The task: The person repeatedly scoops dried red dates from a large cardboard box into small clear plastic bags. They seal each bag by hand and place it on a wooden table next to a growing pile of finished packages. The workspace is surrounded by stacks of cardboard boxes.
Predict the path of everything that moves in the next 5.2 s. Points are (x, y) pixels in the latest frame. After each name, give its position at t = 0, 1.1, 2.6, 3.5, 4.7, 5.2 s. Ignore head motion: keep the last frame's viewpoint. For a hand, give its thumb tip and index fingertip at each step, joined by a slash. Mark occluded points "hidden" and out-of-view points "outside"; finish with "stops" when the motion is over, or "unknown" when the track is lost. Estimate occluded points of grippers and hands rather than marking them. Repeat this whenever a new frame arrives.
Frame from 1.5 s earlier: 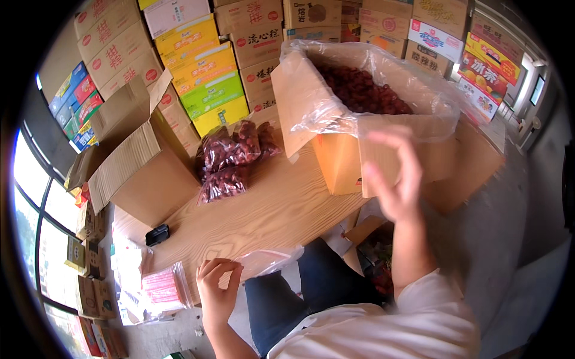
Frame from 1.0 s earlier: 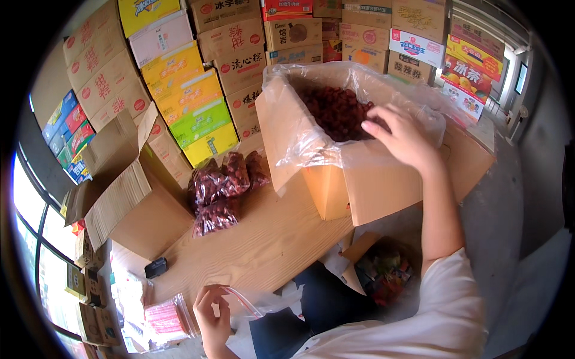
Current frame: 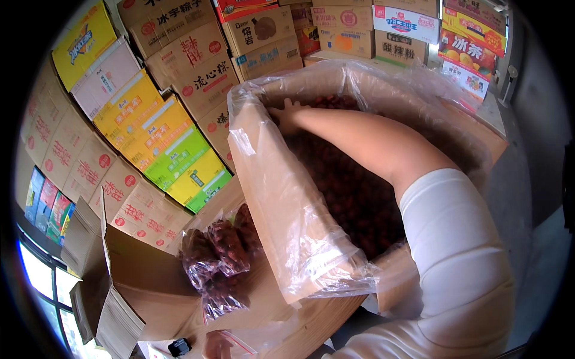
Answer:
clear zip plastic bag: (256, 341) (260, 345) outside outside outside outside
left hand: (227, 343)/(226, 339) (229, 354)/(228, 349) outside/(226, 358) outside outside outside
right hand: (271, 137)/(269, 110) (297, 169)/(294, 161) (329, 145)/(334, 126) (324, 193)/(320, 151) (343, 208)/(360, 201) (330, 205)/(328, 199)

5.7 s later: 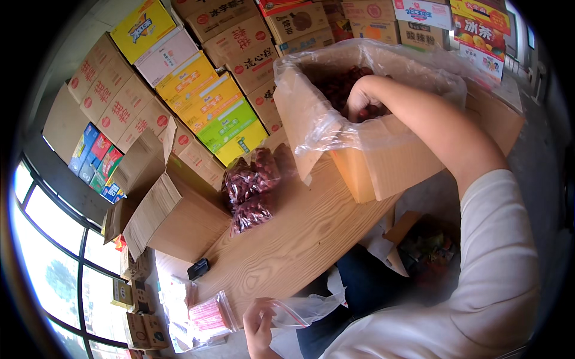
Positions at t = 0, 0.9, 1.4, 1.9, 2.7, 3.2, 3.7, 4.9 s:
clear zip plastic bag: (304, 311) (306, 308) (307, 305) (311, 305) (297, 302) (217, 57) (348, 35) (358, 70)
left hand: (270, 314)/(273, 307) (268, 309)/(274, 302) (270, 309)/(274, 302) (274, 309)/(278, 302) (252, 303)/(255, 294) (174, 72)/(164, 52) (325, 32)/(315, 21) (339, 76)/(337, 70)
right hand: (352, 128)/(347, 126) (349, 130)/(333, 127) (352, 130)/(342, 130) (358, 133)/(344, 130) (355, 135)/(344, 131) (350, 138)/(343, 138) (344, 144)/(347, 147) (356, 135)/(359, 129)

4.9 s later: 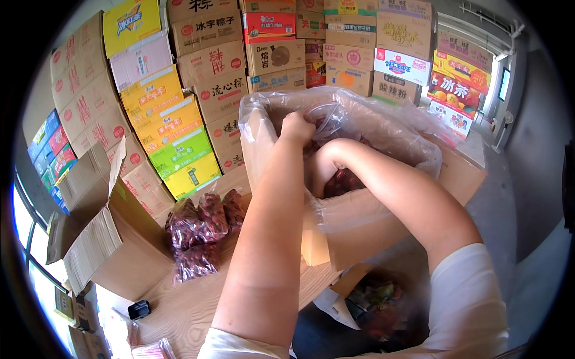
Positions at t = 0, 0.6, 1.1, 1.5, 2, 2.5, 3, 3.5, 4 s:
clear zip plastic bag: (331, 124) (336, 127) (328, 138) (326, 134) (317, 123) (322, 126) stops
handful of dried red dates: hidden (322, 84) (312, 96) hidden hidden hidden hidden hidden hidden
left hand: (310, 127)/(308, 120) (320, 125)/(314, 116) (319, 122)/(314, 114) (314, 121)/(306, 112) (300, 117)/(298, 113) (304, 120)/(303, 116) (306, 119)/(305, 114) (308, 119)/(308, 117) (309, 120)/(310, 117)
right hand: (318, 198)/(322, 191) (309, 79)/(310, 74) (310, 74)/(309, 77) (317, 72)/(312, 82) (317, 179)/(322, 174) (312, 200)/(308, 190) (323, 204)/(317, 203) (330, 208)/(322, 208) (340, 210)/(324, 208)

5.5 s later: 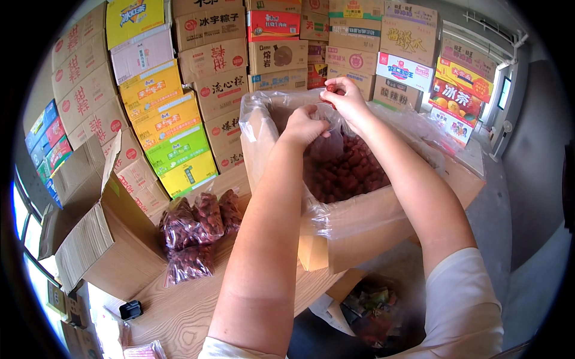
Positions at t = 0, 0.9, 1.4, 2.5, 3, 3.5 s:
left hand: (326, 125)/(318, 110) (304, 119)/(301, 113) stops
right hand: (322, 92)/(326, 83) (330, 178)/(334, 167) (327, 182)/(336, 173) (311, 205)/(330, 201) (330, 209)/(320, 205) (338, 208)/(323, 205)

